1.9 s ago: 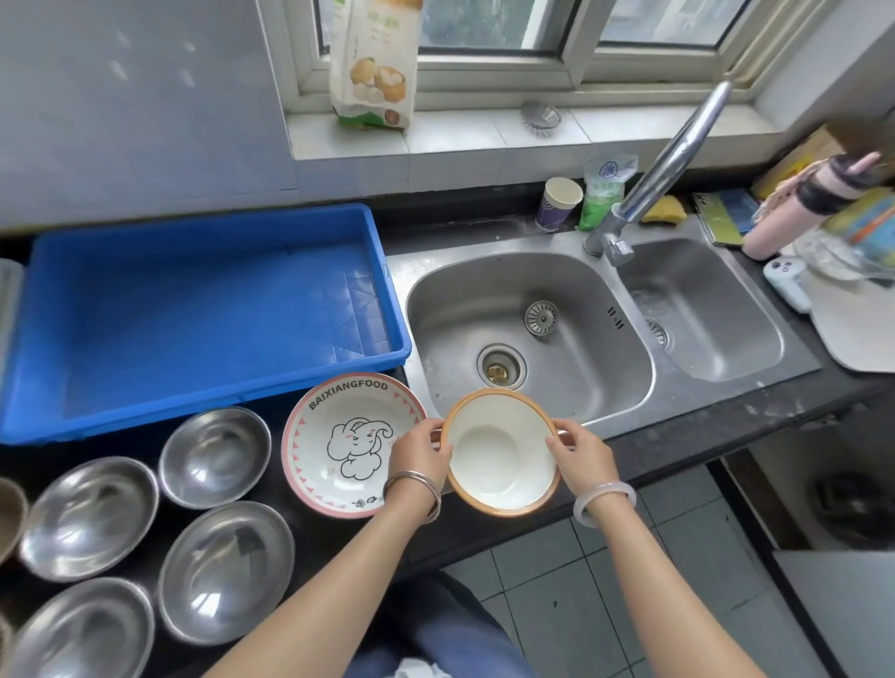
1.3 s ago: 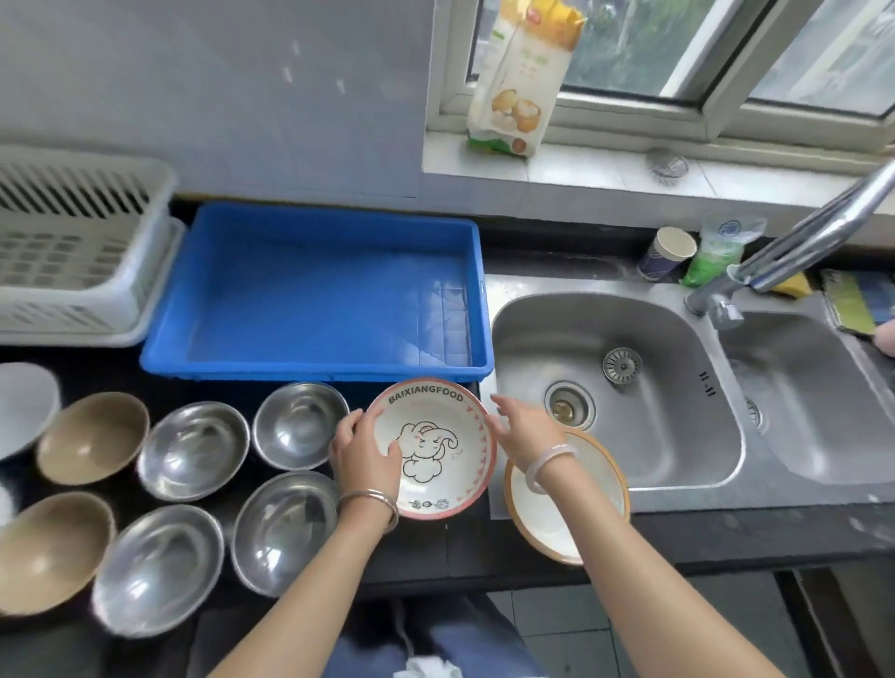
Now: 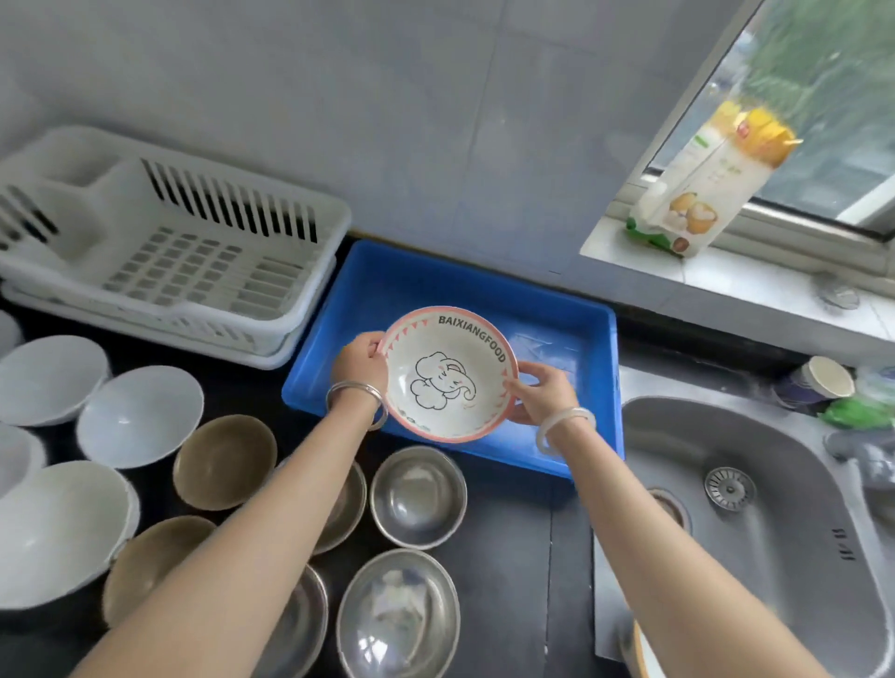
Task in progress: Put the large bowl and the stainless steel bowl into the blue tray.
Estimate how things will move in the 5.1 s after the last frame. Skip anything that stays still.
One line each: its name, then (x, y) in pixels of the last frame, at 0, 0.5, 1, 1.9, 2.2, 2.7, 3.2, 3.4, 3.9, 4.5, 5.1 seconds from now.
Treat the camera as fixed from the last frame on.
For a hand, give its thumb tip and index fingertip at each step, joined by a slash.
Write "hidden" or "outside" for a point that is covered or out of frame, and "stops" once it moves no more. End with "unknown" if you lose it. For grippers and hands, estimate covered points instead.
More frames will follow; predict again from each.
pink-rimmed elephant bowl: (446, 375) (413, 350) (408, 347) (397, 305) (397, 303) (402, 339) stops
large orange-rimmed bowl: (645, 653) (645, 653) (645, 653) (645, 653) (645, 653) (645, 653) (678, 647) (679, 635) (563, 449) (413, 294) (398, 299)
left hand: (379, 353)/(392, 338) (350, 332)/(375, 323) (354, 354)/(366, 352) (358, 328)/(363, 324) (383, 346)/(379, 339) (605, 529)/(602, 505) (649, 617)/(645, 581) (646, 599)/(645, 566) (511, 427)/(510, 427) (359, 299)/(366, 279) (351, 302)/(358, 291)
right hand: (506, 382)/(504, 367) (462, 362)/(466, 351) (454, 366)/(458, 354) (439, 325)/(444, 321) (466, 340)/(464, 332) (705, 575)/(698, 550) outside/(753, 674) outside/(750, 664) (637, 465)/(621, 464) (472, 295)/(460, 299) (450, 300)/(441, 304)

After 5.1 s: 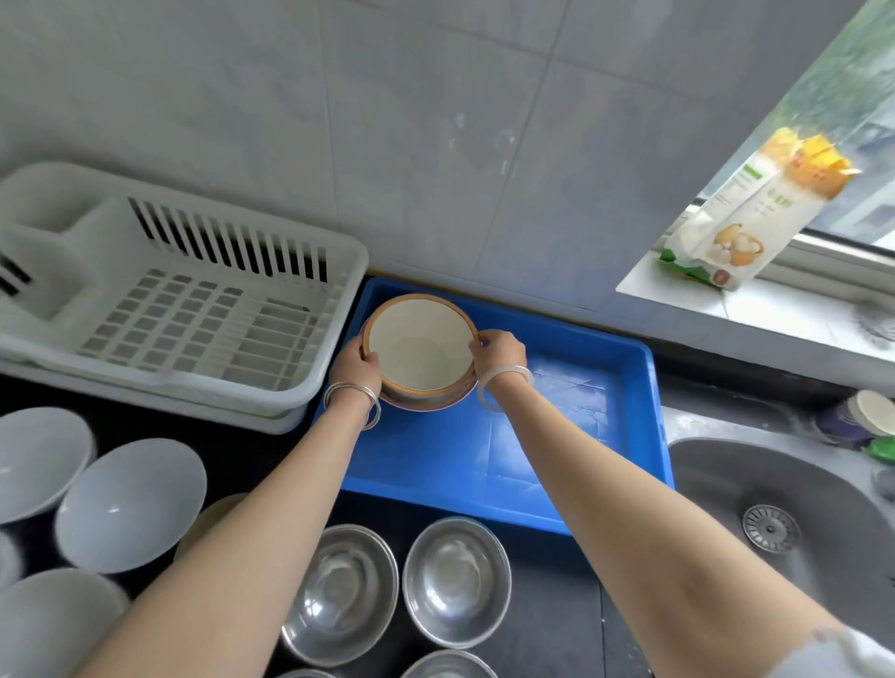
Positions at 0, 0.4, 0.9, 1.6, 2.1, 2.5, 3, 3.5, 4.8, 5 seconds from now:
stainless steel bowl: (456, 582) (456, 582) (456, 582) (471, 577) (517, 655) outside (482, 664) (532, 598) (537, 401) (534, 381)
stainless steel bowl: (449, 665) (449, 665) (449, 665) outside outside outside outside (520, 661) (529, 443) (527, 422)
left hand: (370, 353)/(375, 338) (374, 363)/(378, 340) (404, 566)/(396, 533) outside/(413, 644) (417, 644)/(426, 606) (423, 654)/(419, 616) (422, 651)/(422, 612) (468, 571)/(478, 556) (499, 414)/(498, 411) (501, 401)/(498, 395)
right hand: (479, 346)/(467, 350) (479, 355)/(476, 341) (521, 513)/(509, 507) (511, 592)/(498, 568) (557, 627)/(550, 616) (534, 650)/(534, 648) (528, 640)/(522, 633) (577, 576)/(568, 568) (569, 414)/(569, 408) (565, 396)/(561, 390)

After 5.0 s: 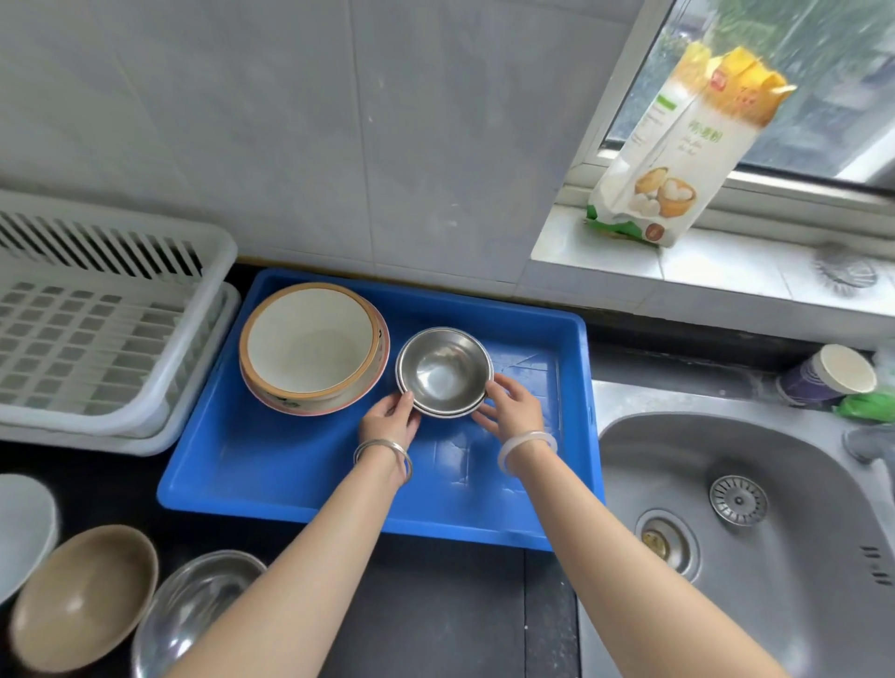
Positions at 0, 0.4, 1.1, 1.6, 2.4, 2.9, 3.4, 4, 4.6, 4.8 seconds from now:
stainless steel bowl: (445, 369) (441, 345) (441, 375) stops
stainless steel bowl: (445, 414) (442, 387) (451, 389) stops
stainless steel bowl: (193, 610) (193, 610) (193, 610) (193, 610) (234, 593) outside outside (360, 474) (447, 337) (447, 338)
stainless steel bowl: outside outside outside outside outside outside outside (380, 528) (451, 377) (451, 377)
left hand: (410, 395)/(412, 387) (408, 370)/(409, 365) (392, 428)/(380, 409) outside outside outside outside (288, 488)/(295, 493) (403, 354)/(414, 342) (405, 355)/(413, 344)
right hand: (484, 382)/(484, 375) (479, 362)/(478, 357) (480, 398)/(464, 400) (310, 614)/(315, 576) (291, 598)/(283, 569) (297, 654)/(287, 641) (301, 671)/(295, 641) (411, 455)/(402, 445) (487, 336)/(477, 329) (489, 338)/(475, 337)

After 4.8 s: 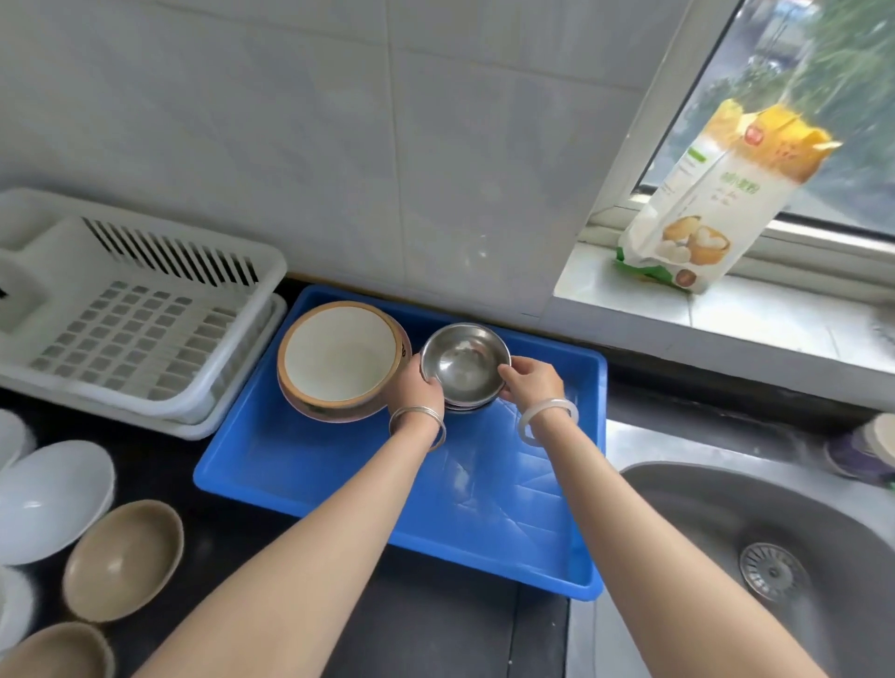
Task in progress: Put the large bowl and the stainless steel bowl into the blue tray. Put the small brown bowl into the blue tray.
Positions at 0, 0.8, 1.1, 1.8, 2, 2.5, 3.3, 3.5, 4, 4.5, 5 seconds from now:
small brown bowl: (123, 559) (123, 559) (123, 559) (129, 557) (120, 561) outside (117, 629) (236, 547) (499, 469) (539, 434) (549, 389)
small brown bowl: (59, 653) (59, 653) (59, 653) outside outside outside (169, 665) (273, 587) (499, 511) (532, 470) (542, 425)
left hand: (422, 376)/(432, 367) (427, 401)/(412, 375) (306, 518)/(306, 481) outside outside outside (56, 666)/(72, 638) (179, 560)/(196, 546) (455, 465)/(464, 454) (509, 441)/(508, 426) (519, 411)/(531, 397)
right hand: (505, 368)/(493, 365) (505, 379)/(508, 367) (392, 479)/(382, 470) (170, 557)/(183, 524) (170, 549)/(161, 539) (106, 643)/(106, 627) (175, 588)/(180, 564) (300, 520)/(291, 516) (534, 487)/(527, 475) (542, 468)/(547, 450) (561, 423)/(556, 411)

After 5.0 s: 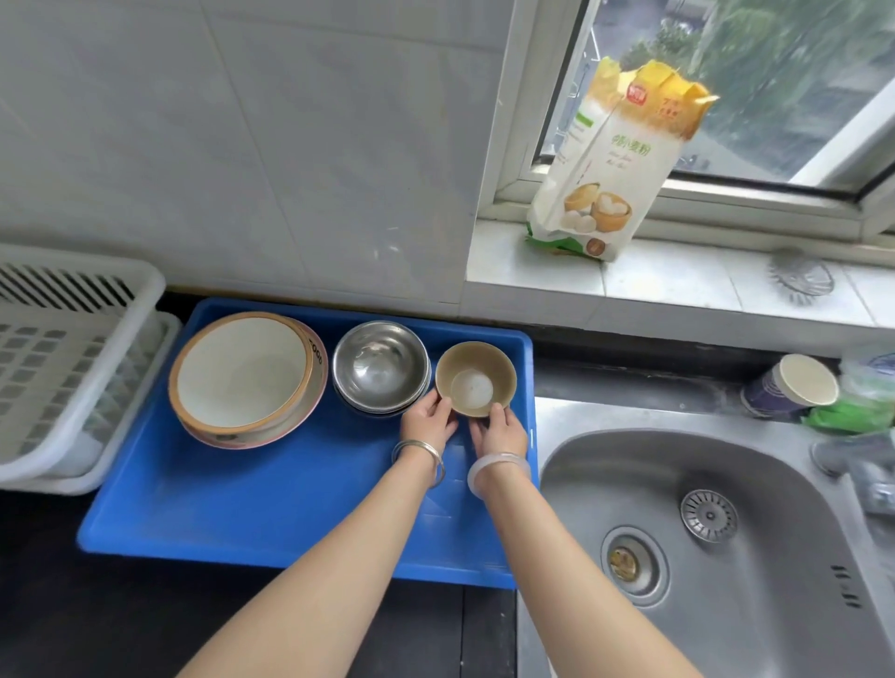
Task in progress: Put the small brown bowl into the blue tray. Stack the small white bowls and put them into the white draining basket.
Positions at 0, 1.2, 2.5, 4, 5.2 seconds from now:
small brown bowl: (475, 377) (492, 362) stops
left hand: (449, 403)/(459, 388) (98, 588)/(95, 547) outside outside outside
right hand: (493, 409)/(487, 398) (191, 535)/(176, 543) outside outside outside/(9, 307)

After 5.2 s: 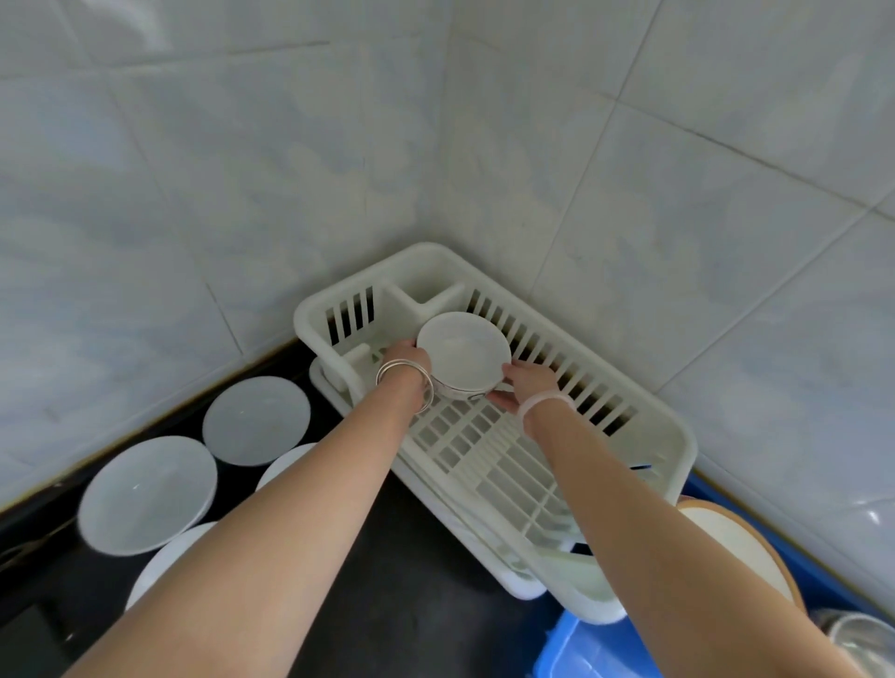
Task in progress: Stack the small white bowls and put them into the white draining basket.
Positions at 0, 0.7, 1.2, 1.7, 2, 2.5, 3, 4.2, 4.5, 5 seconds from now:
small white bowl: (282, 466) (282, 466) (282, 466) (315, 495) (324, 494) (234, 533) (205, 588) (442, 431) (559, 411) (564, 431)
small white bowl: (161, 566) (161, 566) (161, 566) (208, 593) (210, 589) (202, 614) (222, 647) (443, 500) (552, 464) (556, 475)
left hand: (420, 359)/(431, 346) (429, 341)/(426, 335) (381, 401)/(377, 374) (172, 638)/(141, 576) (157, 660)/(123, 606) (126, 640)/(139, 598) (142, 623)/(146, 591) (386, 460)/(386, 417) (515, 426)/(515, 394) (529, 445)/(531, 418)
right hand: (500, 368)/(501, 362) (509, 360)/(505, 360) (451, 381)/(436, 376) (344, 523)/(372, 491) (348, 534)/(361, 499) (284, 545)/(275, 517) (262, 571)/(251, 571) (490, 382)/(486, 395) (604, 362)/(592, 398) (587, 376)/(587, 418)

